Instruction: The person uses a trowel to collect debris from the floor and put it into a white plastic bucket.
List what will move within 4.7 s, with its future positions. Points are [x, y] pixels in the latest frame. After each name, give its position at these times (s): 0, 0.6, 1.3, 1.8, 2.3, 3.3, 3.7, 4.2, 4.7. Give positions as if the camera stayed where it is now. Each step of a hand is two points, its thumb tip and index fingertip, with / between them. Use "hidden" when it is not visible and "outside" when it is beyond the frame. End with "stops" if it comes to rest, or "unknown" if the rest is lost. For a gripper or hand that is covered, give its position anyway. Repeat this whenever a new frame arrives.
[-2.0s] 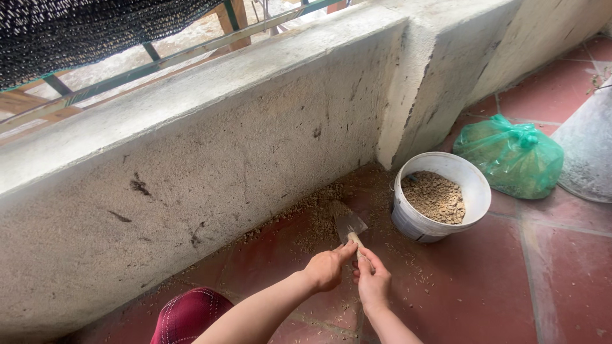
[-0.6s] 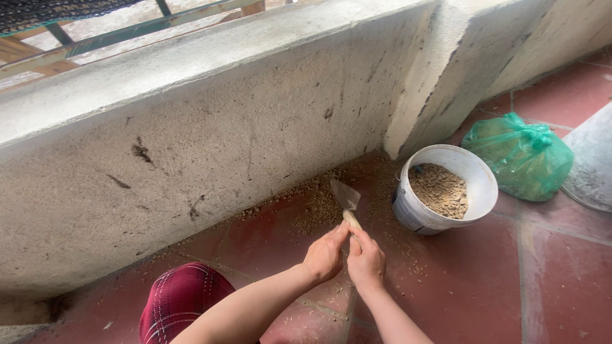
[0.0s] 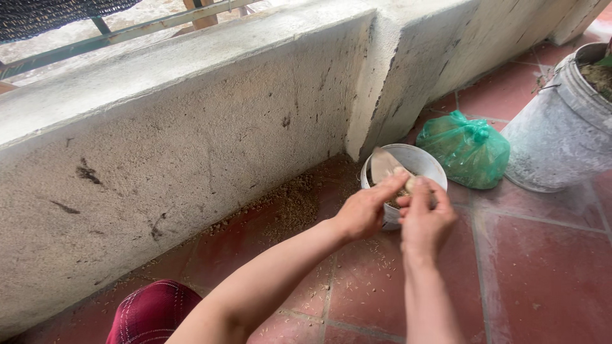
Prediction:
metal trowel with wooden handle: [393, 173] [405, 200] [399, 199] [402, 197] [396, 184] [319, 220] [316, 214] [325, 196] [406, 186]
left hand: [376, 203]/[404, 174] [396, 220]/[416, 197] [385, 230]/[404, 204] [391, 230]/[411, 202] [394, 228]/[408, 194] [304, 251]/[317, 227] [307, 251]/[314, 223] [323, 232]/[323, 203] [390, 216]/[412, 182]
right hand: [420, 179]/[415, 178] [436, 194]/[431, 194] [420, 219]/[416, 213] [423, 228]/[420, 219] [422, 226]/[418, 214] [324, 243]/[327, 230] [322, 240]/[327, 227] [335, 220]/[337, 212] [433, 187]/[429, 188]

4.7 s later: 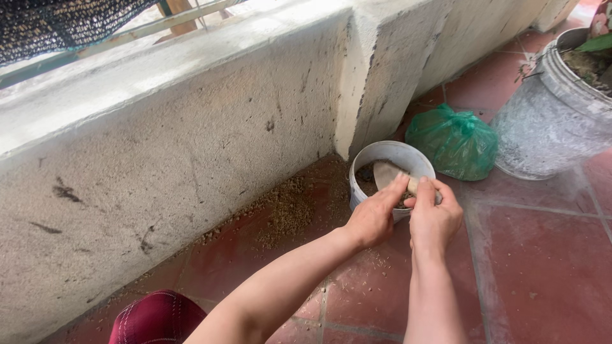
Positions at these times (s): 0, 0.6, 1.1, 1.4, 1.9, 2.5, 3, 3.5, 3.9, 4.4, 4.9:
metal trowel with wooden handle: [398, 180] [400, 197] [398, 198] [397, 200] [394, 198] [390, 193] [385, 192] [385, 195] [386, 187] [324, 199] [316, 234]
left hand: [385, 212]/[403, 176] [390, 227]/[400, 197] [392, 234]/[399, 197] [389, 234]/[396, 199] [386, 218]/[397, 202] [399, 208]/[397, 197] [397, 210]/[397, 198] [391, 222]/[393, 201] [390, 220]/[394, 194] [331, 230]/[330, 206] [312, 259]/[315, 246]
right hand: [424, 179]/[421, 180] [413, 205]/[413, 202] [413, 208]/[413, 204] [410, 211]/[407, 208] [407, 213]/[402, 210] [400, 216]/[395, 207] [403, 213]/[397, 211] [397, 225]/[395, 220] [396, 221]/[394, 211] [341, 236]/[338, 227] [320, 260]/[326, 252]

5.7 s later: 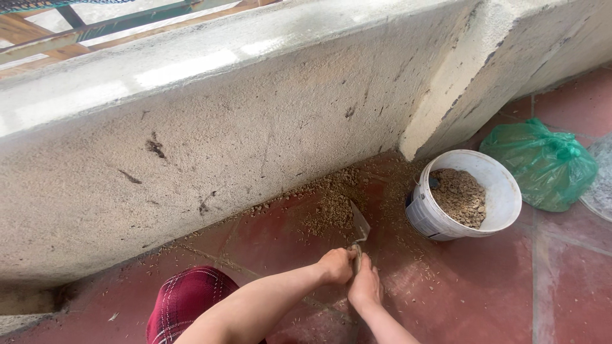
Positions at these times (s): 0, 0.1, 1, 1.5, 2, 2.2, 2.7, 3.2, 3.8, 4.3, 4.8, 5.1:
metal trowel with wooden handle: [360, 232] [362, 225] [353, 228] [351, 223] [346, 226] [345, 223] [342, 227] [341, 225] [338, 225] [337, 224] [332, 228] [331, 230]
left hand: [350, 266]/[356, 255] [353, 262]/[358, 251] [347, 268]/[353, 259] [350, 264]/[351, 252] [342, 263]/[349, 255] [347, 263]/[350, 256] [341, 262]/[346, 257] [343, 264]/[346, 258] [341, 263]/[345, 257] [341, 260]/[343, 254] [337, 259]/[339, 263] [335, 259]/[337, 259]
right hand: [355, 268]/[362, 252] [354, 269]/[366, 246] [358, 273]/[363, 247] [349, 277]/[358, 244] [353, 277]/[355, 246] [350, 277]/[352, 244] [351, 277]/[349, 247] [349, 279]/[348, 247] [348, 279]/[347, 249] [349, 281]/[345, 247] [347, 278]/[339, 250] [348, 279]/[339, 251]

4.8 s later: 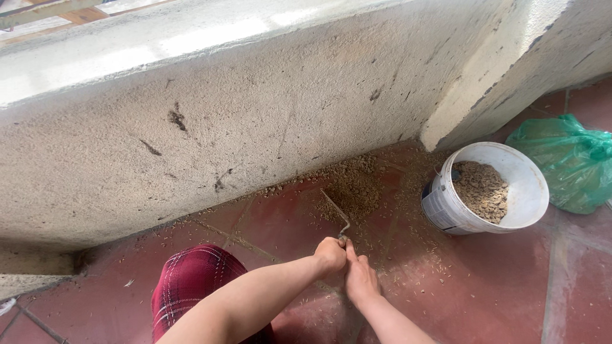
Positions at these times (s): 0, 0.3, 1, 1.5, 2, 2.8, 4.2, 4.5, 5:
metal trowel with wooden handle: [342, 216] [341, 217] [347, 214] [348, 210] [348, 215] [346, 216] [362, 219] stops
left hand: [346, 247]/[347, 251] [344, 247]/[345, 247] [347, 247]/[349, 246] [348, 244]/[351, 245] [349, 252]/[351, 246] [346, 253]/[349, 244] [354, 255]/[359, 247] [355, 253]/[360, 245] [355, 253]/[361, 240]
right hand: [354, 267]/[348, 238] [355, 267]/[348, 240] [351, 267]/[350, 234] [352, 264]/[353, 233] [351, 256]/[352, 238] [353, 268]/[352, 237] [359, 270]/[363, 238] stops

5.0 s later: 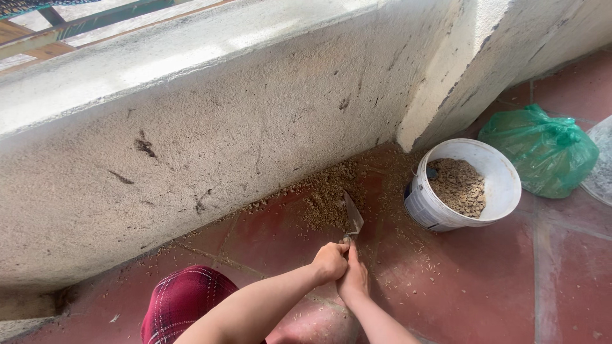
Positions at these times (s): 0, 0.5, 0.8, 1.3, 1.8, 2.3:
metal trowel with wooden handle: [353, 222] [392, 185] [475, 183] [501, 210] [472, 211] [474, 217]
left hand: [345, 258]/[351, 244] [381, 217]/[386, 201] [459, 199]/[465, 186] [508, 208]/[508, 205] [471, 213]/[470, 207] [472, 230]/[470, 222]
right hand: [342, 263]/[351, 239] [376, 217]/[391, 201] [469, 209]/[472, 185] [545, 204]/[512, 210] [493, 218]/[480, 209] [478, 243]/[475, 225]

